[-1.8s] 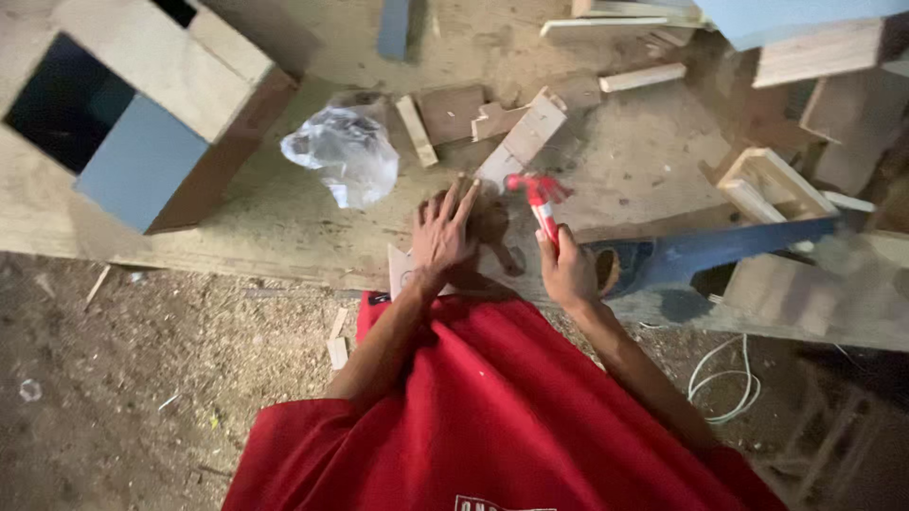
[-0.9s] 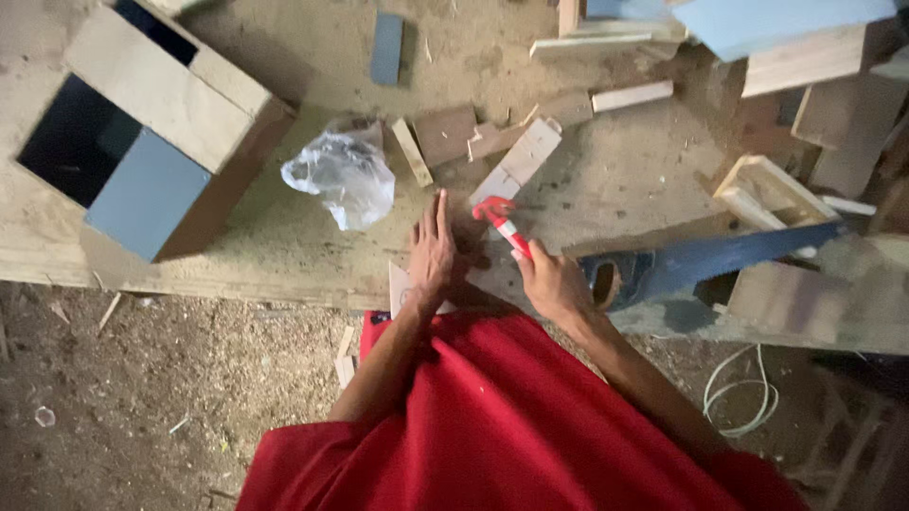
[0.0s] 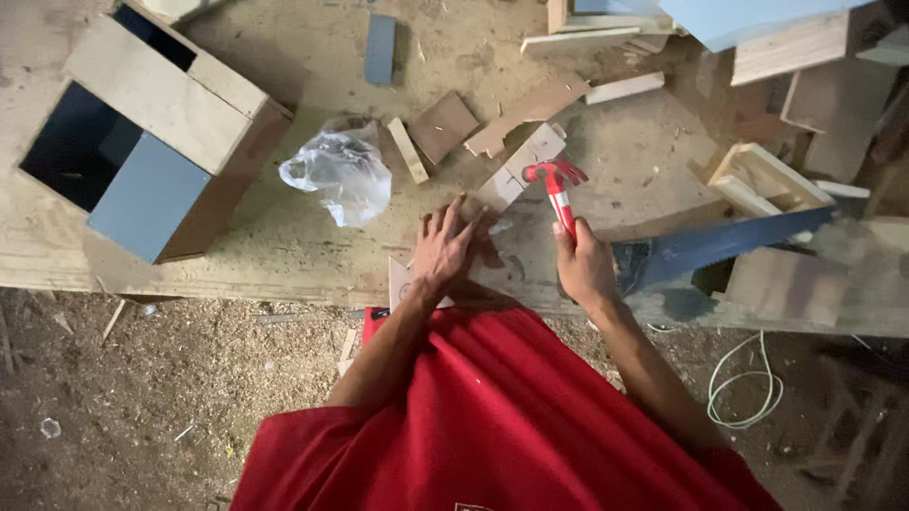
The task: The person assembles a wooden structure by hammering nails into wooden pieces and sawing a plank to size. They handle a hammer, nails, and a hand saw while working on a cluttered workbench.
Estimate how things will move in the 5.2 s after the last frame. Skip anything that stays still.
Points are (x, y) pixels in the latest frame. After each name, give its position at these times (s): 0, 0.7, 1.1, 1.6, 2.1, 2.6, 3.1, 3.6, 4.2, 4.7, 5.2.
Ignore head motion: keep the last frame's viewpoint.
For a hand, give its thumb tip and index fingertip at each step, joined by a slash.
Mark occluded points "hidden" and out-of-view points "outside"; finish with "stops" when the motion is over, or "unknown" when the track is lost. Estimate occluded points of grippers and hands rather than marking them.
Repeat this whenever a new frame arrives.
red claw hammer: (562, 207) (579, 218) (534, 235) hidden hidden hidden hidden (549, 251) stops
wooden arrow sign: (486, 203) (485, 180) (477, 188) (498, 168) (519, 169) (521, 162) (520, 160) (566, 169) (497, 188) (439, 167) (447, 127)
left hand: (476, 242)/(482, 212) (477, 218)/(476, 183) (481, 208)/(470, 161) (514, 226)/(482, 145) (494, 221)/(489, 173) (514, 263)/(483, 201) (509, 254)/(481, 184) (476, 279)/(493, 225) (462, 257)/(474, 190) (302, 155)/(268, 144) (449, 139)/(479, 154)
right hand: (558, 228)/(568, 236) (568, 236)/(573, 252) (538, 257)/(552, 252) (519, 234)/(510, 209) (526, 251)/(510, 201) (523, 232)/(526, 177) (521, 223)/(526, 173) (588, 173)/(589, 122) (553, 185)/(551, 124) (515, 265)/(502, 239) (503, 288)/(487, 280)

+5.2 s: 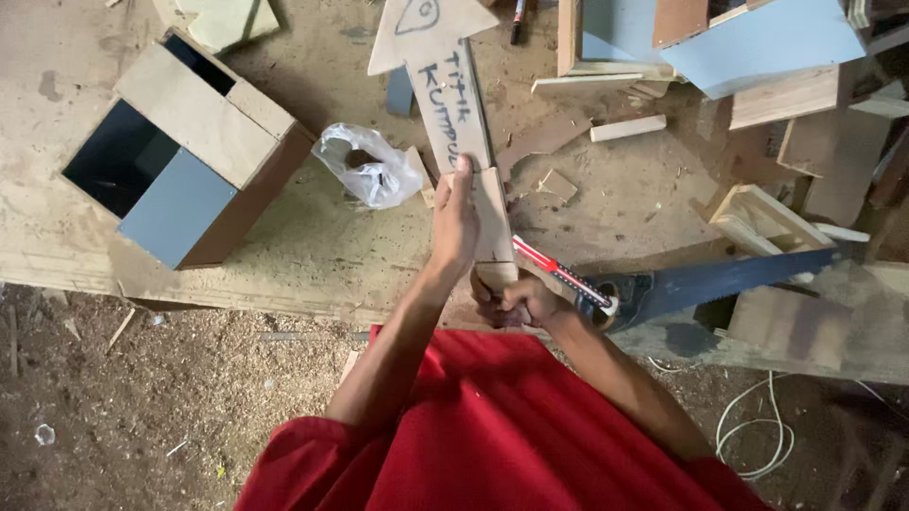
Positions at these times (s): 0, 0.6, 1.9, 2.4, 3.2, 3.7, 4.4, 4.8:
red claw hammer: (547, 264) (547, 264) (547, 264) (547, 264) (541, 259) (527, 255) (558, 254) (499, 236)
wooden arrow sign: (462, 149) (428, 205) (419, 192) (435, 158) (431, 183) (441, 200) stops
left hand: (463, 160)/(491, 176) (428, 224)/(463, 232) (426, 197)/(461, 196) (400, 156)/(463, 146) (390, 175)/(454, 185) (410, 180)/(448, 186) (460, 215)/(425, 191) (468, 256)/(427, 209)
right hand: (510, 305)/(494, 297) (495, 331)/(489, 326) (484, 295)/(499, 267) (472, 295)/(477, 275) (519, 256)/(527, 244) (519, 263)/(526, 257) (549, 274)/(558, 271) (498, 255)/(507, 258)

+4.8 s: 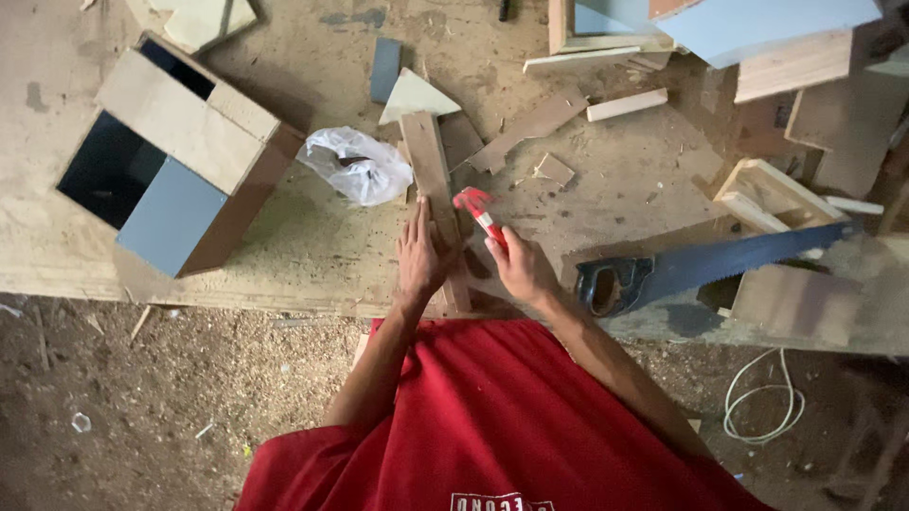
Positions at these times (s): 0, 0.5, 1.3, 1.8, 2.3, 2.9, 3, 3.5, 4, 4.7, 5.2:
red claw hammer: (490, 229) (463, 234) (469, 229) (466, 224) (474, 225) (467, 215) (472, 218) (470, 210) (498, 216) (547, 205) (536, 204)
left hand: (462, 247)/(418, 202) (463, 255)/(413, 210) (466, 254)/(415, 206) (455, 224)/(409, 168) (455, 223)/(413, 165) (451, 223)/(409, 164) (451, 223)/(410, 163) (451, 221)/(408, 162) (455, 218)/(414, 162) (439, 175)/(408, 154) (429, 203)/(428, 195)
right hand: (492, 246)/(501, 248) (475, 251)/(480, 240) (477, 247)/(487, 246) (474, 235)/(486, 229) (484, 230)/(494, 232) (479, 221)/(493, 220) (481, 221)/(497, 225) (487, 222)/(498, 221) (505, 219)/(520, 219) (521, 198)/(532, 181) (476, 233)/(477, 193)

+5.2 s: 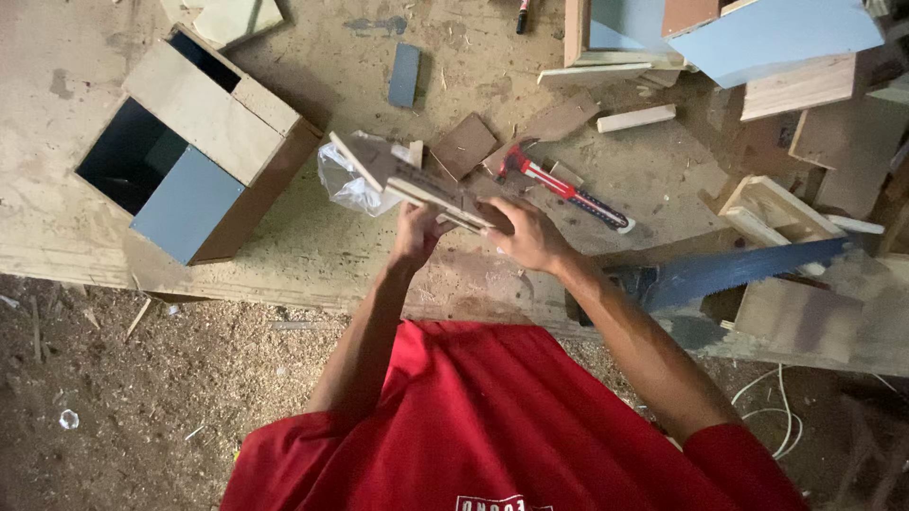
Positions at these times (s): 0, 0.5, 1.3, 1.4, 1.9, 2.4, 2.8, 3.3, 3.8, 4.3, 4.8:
wooden arrow sign: (433, 194) (431, 256) (457, 237) stops
plastic bag of nails: (355, 182) (355, 182) (363, 186) (378, 175) (383, 147) (370, 149) (384, 162) (398, 159) stops
left hand: (438, 207)/(436, 199) (419, 262)/(447, 272) (381, 183)/(328, 177) (393, 179)/(386, 176) (376, 110)/(378, 105) (355, 115)/(362, 118) (393, 158)/(395, 149) (390, 169)/(395, 160) (400, 161)/(395, 157) stops
right hand: (483, 237)/(486, 199) (484, 256)/(475, 246) (471, 189)/(477, 191) (461, 191)/(467, 191) (395, 173)/(388, 163) (401, 147)/(406, 145) (409, 129)/(410, 119) (421, 173)/(418, 170) (420, 170)/(407, 160) (420, 160)/(423, 165) (419, 165)/(412, 155)

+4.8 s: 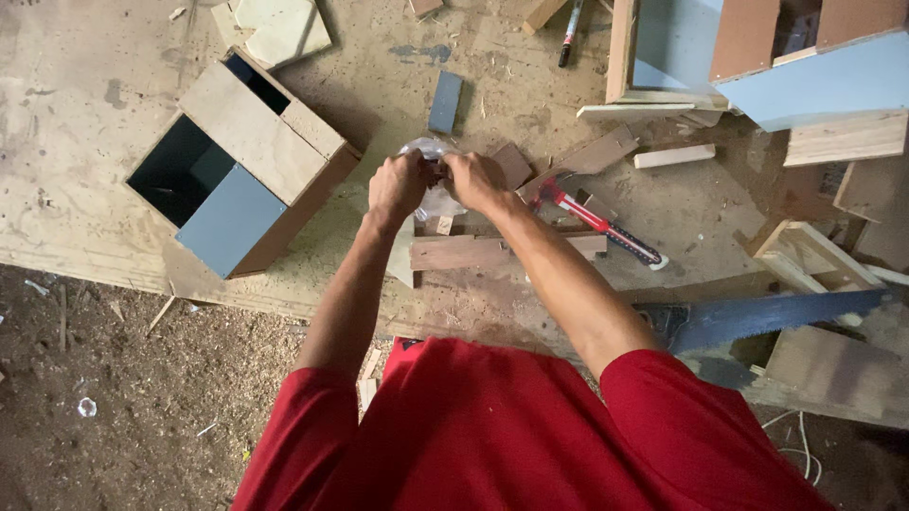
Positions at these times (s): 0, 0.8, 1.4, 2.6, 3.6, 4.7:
plastic bag of nails: (432, 173) (434, 171) (392, 132) (375, 109) stops
left hand: (427, 166)/(421, 165) (408, 168)/(402, 159) (389, 100)/(313, 65) (400, 112)/(354, 109) (485, 233)/(482, 206) (482, 232)/(480, 208)
right hand: (451, 175)/(445, 164) (484, 187)/(488, 176) (466, 212)/(450, 189) (551, 244)/(553, 242) (550, 238)/(553, 236) (598, 185)/(590, 147)

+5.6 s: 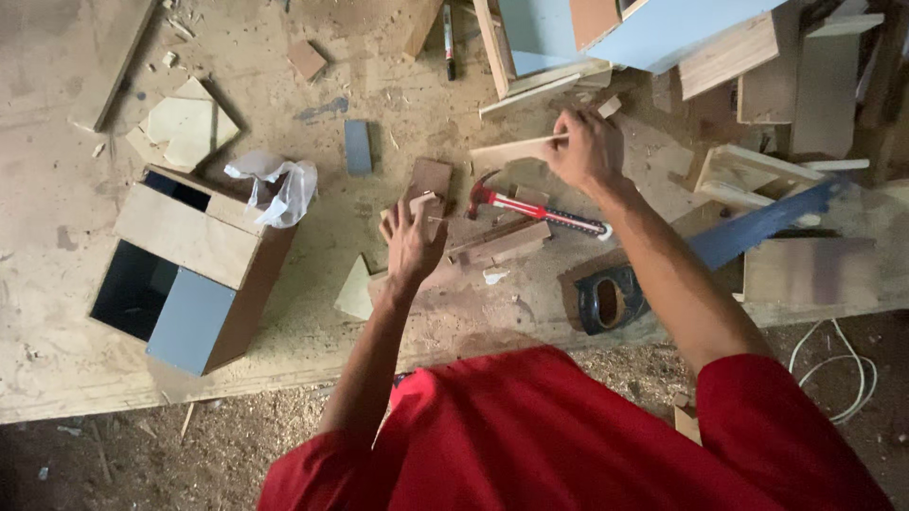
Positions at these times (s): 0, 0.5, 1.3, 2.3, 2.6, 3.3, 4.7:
notched plywood strip: (520, 149) (490, 163) (467, 214) (463, 214) (465, 216) (527, 164) (556, 167)
brown square plywood piece: (429, 183) (429, 183) (429, 183) (429, 183) (429, 183) (411, 173) (472, 226)
left hand: (445, 227)/(430, 201) (470, 179)/(454, 145) (453, 225)/(441, 205) (441, 217)/(437, 197) (444, 216)/(444, 198) (442, 211)/(403, 165) (463, 239)/(462, 218)
right hand: (546, 143)/(561, 139) (515, 143)/(525, 152) (509, 209)/(500, 197) (488, 216)/(483, 192) (494, 215)/(482, 191) (535, 199)/(560, 172) (469, 250)/(472, 183)

